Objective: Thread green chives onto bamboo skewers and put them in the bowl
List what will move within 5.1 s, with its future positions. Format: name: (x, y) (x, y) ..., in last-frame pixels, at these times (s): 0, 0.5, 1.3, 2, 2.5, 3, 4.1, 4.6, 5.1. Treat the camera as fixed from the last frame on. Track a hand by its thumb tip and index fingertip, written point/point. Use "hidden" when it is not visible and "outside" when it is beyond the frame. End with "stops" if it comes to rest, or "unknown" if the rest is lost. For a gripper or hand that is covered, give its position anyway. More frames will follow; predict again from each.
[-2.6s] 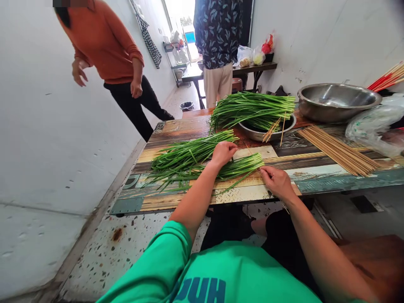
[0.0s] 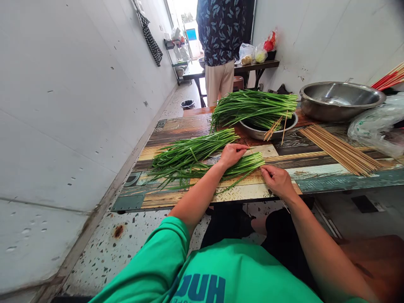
left hand: (246, 151)/(250, 150) (228, 147)/(226, 146) (236, 148)/(237, 146) (240, 148)/(242, 147) (242, 147)/(244, 145) (244, 151)/(249, 148) (241, 146)/(243, 146) (243, 145)/(245, 151) (244, 146)/(246, 148)

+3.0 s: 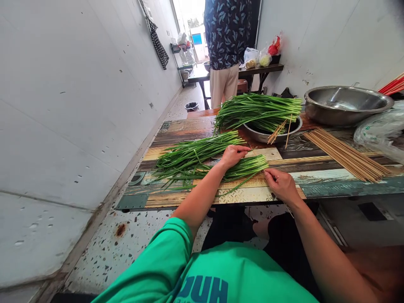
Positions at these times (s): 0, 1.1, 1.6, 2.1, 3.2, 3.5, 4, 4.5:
left hand: (248, 153)/(252, 151) (245, 149)/(247, 149) (247, 148)/(249, 154) (248, 149)/(250, 151) (232, 146)/(232, 143) (233, 149)/(234, 148) (228, 148)/(230, 146) (232, 148)/(232, 147)

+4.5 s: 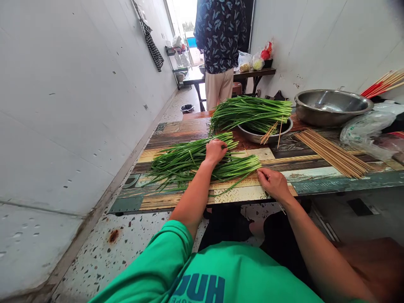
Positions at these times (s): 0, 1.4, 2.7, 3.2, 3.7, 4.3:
left hand: (227, 149)/(227, 148) (228, 153)/(229, 152) (240, 148)/(242, 149) (241, 149)/(243, 150) (242, 150)/(245, 151) (225, 147)/(226, 147)

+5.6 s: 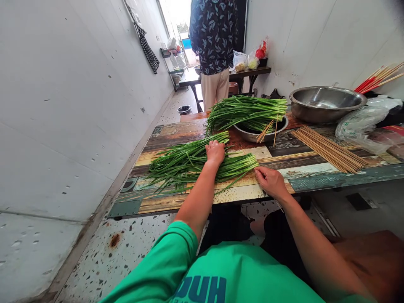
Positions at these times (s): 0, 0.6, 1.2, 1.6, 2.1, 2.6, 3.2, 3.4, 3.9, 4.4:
left hand: (223, 148)/(225, 149) (235, 146)/(237, 147) (236, 147)/(237, 148) (236, 148)/(239, 149) (236, 150)/(238, 152) (233, 151)/(234, 151) (238, 149)/(240, 148) stops

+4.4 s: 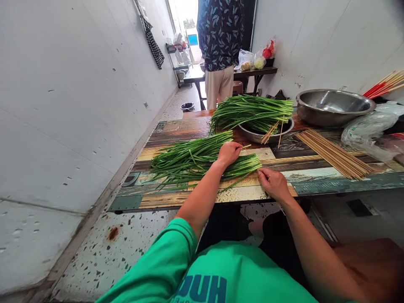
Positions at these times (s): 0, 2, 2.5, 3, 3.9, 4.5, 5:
bamboo skewer: (258, 169) (257, 174) (257, 173) (258, 171) outside (255, 158) (258, 174)
small bunch of green chives: (239, 167) (233, 172) (235, 171) (236, 169) (219, 17) (221, 158) (229, 174)
left hand: (241, 148)/(243, 148) (239, 157)/(246, 157) (228, 161)/(228, 161) (237, 142)/(234, 142) (193, 123)/(200, 125) (194, 176)/(197, 159) (222, 156)/(225, 156)
right hand: (260, 173)/(256, 174) (258, 179)/(253, 177) (258, 179)/(253, 177) (260, 176)/(256, 174) outside (255, 161)/(251, 165) (259, 177)/(258, 180)

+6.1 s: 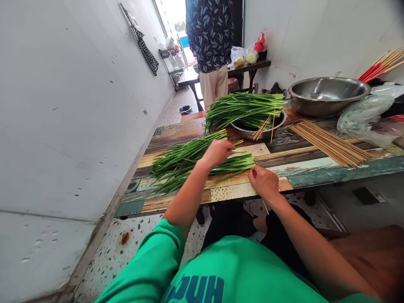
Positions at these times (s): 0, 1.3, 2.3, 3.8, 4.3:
left hand: (231, 154)/(234, 152) (236, 150)/(240, 149) (236, 150)/(241, 149) (235, 150)/(241, 149) (232, 149)/(237, 147)

